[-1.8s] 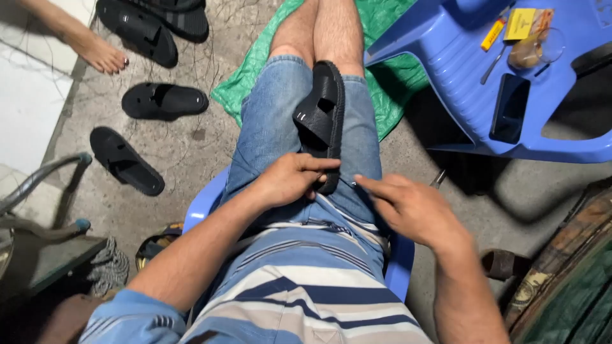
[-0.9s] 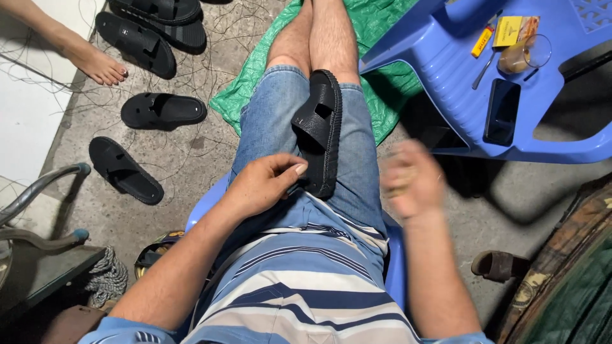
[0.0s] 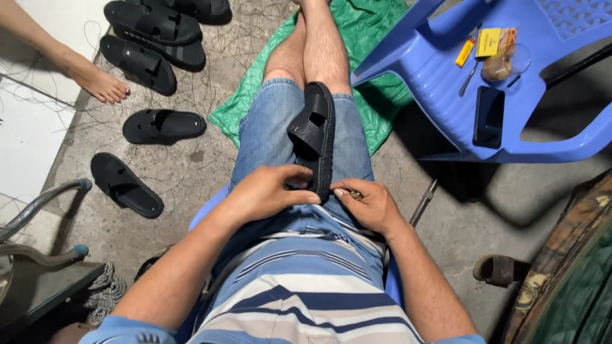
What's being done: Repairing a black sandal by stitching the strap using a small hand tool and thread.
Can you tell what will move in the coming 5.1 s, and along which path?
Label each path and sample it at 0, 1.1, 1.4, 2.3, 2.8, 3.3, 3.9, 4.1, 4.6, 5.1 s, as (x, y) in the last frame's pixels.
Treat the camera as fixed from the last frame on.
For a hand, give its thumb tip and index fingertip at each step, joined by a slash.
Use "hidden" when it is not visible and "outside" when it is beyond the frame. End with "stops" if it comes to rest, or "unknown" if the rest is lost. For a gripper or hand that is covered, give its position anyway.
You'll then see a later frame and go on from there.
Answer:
small stitching awl: (354, 194) (341, 179) (335, 182) (338, 181) (383, 177) (345, 182) (527, 185) (367, 172) (350, 188) (355, 189)
thin black thread: (320, 191) (316, 188) (318, 190) (327, 188) (346, 181) (318, 185) (333, 182) (313, 189) (319, 189) (298, 181)
left hand: (314, 201)/(312, 174) (318, 197)/(316, 187) (322, 193)/(319, 191) (324, 191)/(328, 186) (315, 182)/(330, 171) (301, 202)/(307, 166) (303, 191)/(304, 184) (300, 192)/(303, 190) (319, 199)/(313, 176) (326, 202)/(332, 178)
right hand: (337, 193)/(332, 188) (346, 194)/(328, 184) (340, 196)/(326, 190) (339, 195)/(326, 186) (380, 200)/(358, 181) (344, 179)/(335, 183) (545, 158)/(552, 151) (350, 179)/(351, 162) (334, 187)/(330, 181) (337, 193)/(337, 192)

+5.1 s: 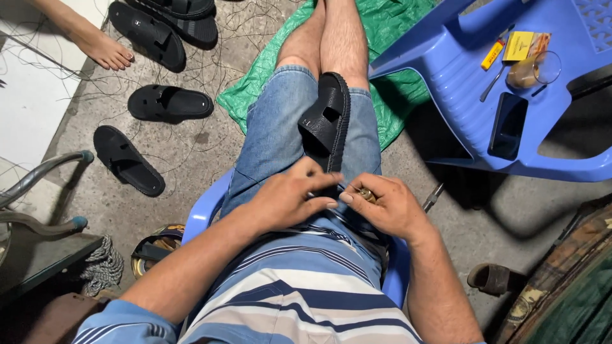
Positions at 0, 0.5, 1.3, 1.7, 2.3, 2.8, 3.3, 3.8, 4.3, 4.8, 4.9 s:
small stitching awl: (364, 194) (350, 176) (339, 177) (341, 179) (347, 177) (365, 186) (327, 186) (463, 167) (363, 179) (367, 188) (366, 192)
thin black thread: (305, 179) (281, 168) (321, 183) (313, 185) (325, 184) (335, 183) (313, 183) (351, 176) (317, 184) (317, 179) (317, 178)
left hand: (333, 203)/(341, 179) (226, 135)/(235, 121) (328, 187)/(326, 184) (306, 199)/(307, 196) (326, 188)/(340, 170) (323, 188)/(338, 166) (311, 183)/(310, 162) (301, 193)/(308, 185) (313, 172)/(329, 178) (315, 183)/(324, 163) (331, 203)/(341, 176)
right hand: (345, 196)/(345, 194) (353, 191)/(339, 179) (344, 191)/(332, 180) (343, 193)/(332, 181) (343, 194)/(333, 180) (344, 182)/(342, 181) (321, 189)/(316, 176) (454, 153)/(456, 141) (349, 180)/(344, 174) (351, 190)/(348, 184) (348, 195)/(346, 188)

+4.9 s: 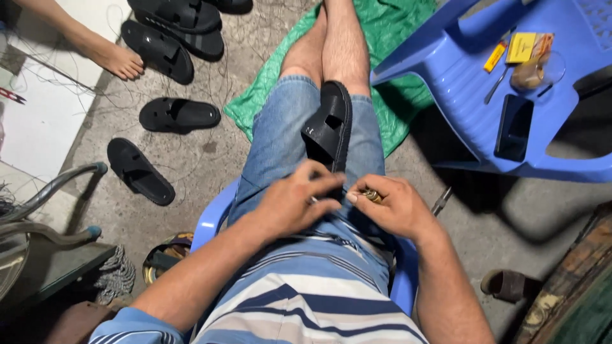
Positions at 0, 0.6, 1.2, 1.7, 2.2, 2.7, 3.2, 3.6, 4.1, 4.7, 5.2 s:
small stitching awl: (369, 195) (354, 173) (352, 173) (346, 178) (350, 182) (391, 195) (366, 189) (480, 162) (369, 186) (369, 190) (369, 184)
thin black thread: (320, 182) (319, 175) (328, 183) (327, 183) (337, 185) (359, 188) (332, 191) (350, 173) (331, 193) (330, 183) (250, 150)
left hand: (335, 207)/(344, 180) (307, 177)/(311, 164) (330, 189)/(329, 184) (330, 189)/(332, 185) (330, 190)/(337, 184) (319, 183)/(343, 171) (314, 201)/(321, 174) (309, 177)/(314, 170) (314, 215)/(327, 224) (326, 187)/(334, 176) (171, 115)/(164, 116)
right hand: (352, 199)/(349, 192) (356, 190)/(341, 179) (358, 187)/(340, 178) (346, 197)/(337, 185) (345, 197)/(338, 187) (391, 202)/(374, 181) (358, 188)/(347, 193) (507, 128)/(510, 139) (352, 182)/(349, 177) (350, 188)/(351, 189) (368, 192)/(358, 172)

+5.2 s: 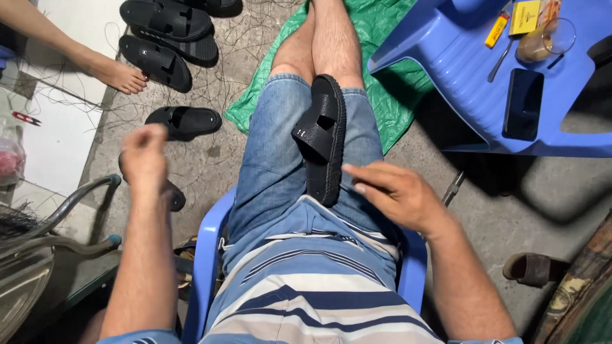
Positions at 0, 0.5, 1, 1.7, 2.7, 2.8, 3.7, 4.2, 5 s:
small stitching awl: (358, 180) (348, 171) (345, 174) (345, 174) (353, 173) (348, 181) (360, 183) (359, 185) (349, 167)
thin black thread: (244, 153) (324, 182) (327, 183) (329, 180) (326, 179) (316, 185) (321, 186) (322, 182) (306, 170)
left hand: (162, 126)/(156, 128) (325, 193)/(325, 175) (330, 187)/(329, 182) (325, 185)/(330, 180) (310, 196)/(311, 160) (303, 197)/(303, 163) (303, 198)/(316, 203) (315, 183)/(326, 171) (284, 174)/(295, 162)
right hand: (358, 187)/(346, 168) (352, 185)/(337, 177) (351, 193)/(334, 182) (342, 188)/(334, 178) (349, 177)/(344, 185) (337, 182)/(328, 177) (344, 182)/(343, 176) (343, 185)/(340, 178) (354, 185)/(337, 174)

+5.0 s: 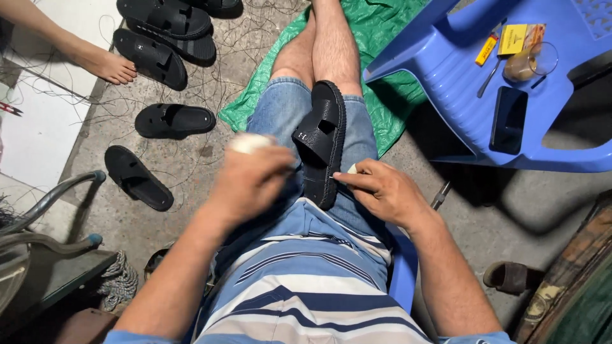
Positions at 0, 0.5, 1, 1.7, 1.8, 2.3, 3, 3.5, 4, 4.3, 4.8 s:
small stitching awl: (349, 171) (350, 172) (341, 174) (341, 174) (343, 175) (366, 185) (444, 161) (364, 180) (361, 183) (363, 195) (354, 168)
thin black thread: (308, 172) (323, 183) (322, 180) (319, 173) (322, 176) (336, 181) (338, 169) (322, 184) (324, 180) (314, 176) (294, 168)
left hand: (285, 175)/(297, 163) (327, 187)/(326, 181) (322, 188)/(323, 183) (315, 179)/(313, 167) (321, 187)/(322, 170) (317, 178)/(330, 158) (301, 168)/(305, 170) (310, 192)/(315, 196) (317, 185)/(325, 174) (333, 200)/(341, 173) (255, 150)/(256, 147)
right hand: (353, 188)/(337, 177) (354, 191)/(337, 180) (342, 189)/(333, 180) (341, 188)/(332, 175) (340, 190)/(333, 176) (346, 186)/(345, 179) (460, 121)/(463, 135) (348, 178)/(346, 170) (346, 181)/(340, 174) (345, 197)/(340, 191) (352, 184)/(342, 173)

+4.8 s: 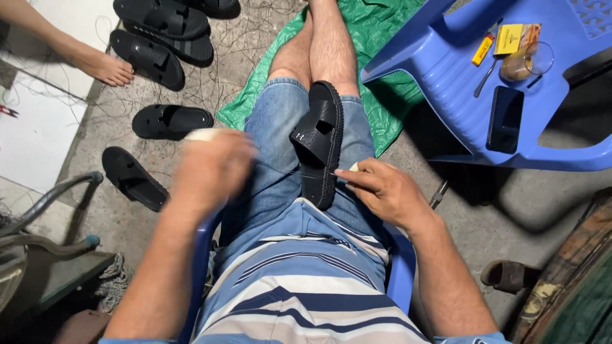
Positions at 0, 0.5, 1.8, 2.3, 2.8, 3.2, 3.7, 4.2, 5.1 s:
small stitching awl: (351, 169) (347, 171) (355, 187) (365, 177) (332, 177) (489, 162) (358, 177) (360, 188) (350, 167)
thin black thread: (292, 169) (323, 180) (336, 178) (333, 179) (309, 173) (341, 172) (319, 172) (322, 174) (326, 177)
left hand: (252, 152)/(253, 149) (325, 184)/(326, 179) (322, 179)/(338, 162) (313, 189)/(322, 159) (305, 171)/(304, 157) (304, 187)/(309, 182) (309, 169)/(319, 167) (320, 191)/(324, 169) (325, 182)/(324, 176)
right hand: (349, 185)/(339, 174) (351, 188)/(336, 180) (361, 199)/(341, 182) (349, 174)/(348, 177) (315, 178)/(311, 169) (481, 151)/(493, 133) (342, 179)/(339, 173) (343, 190)/(339, 186) (350, 182)/(337, 173)

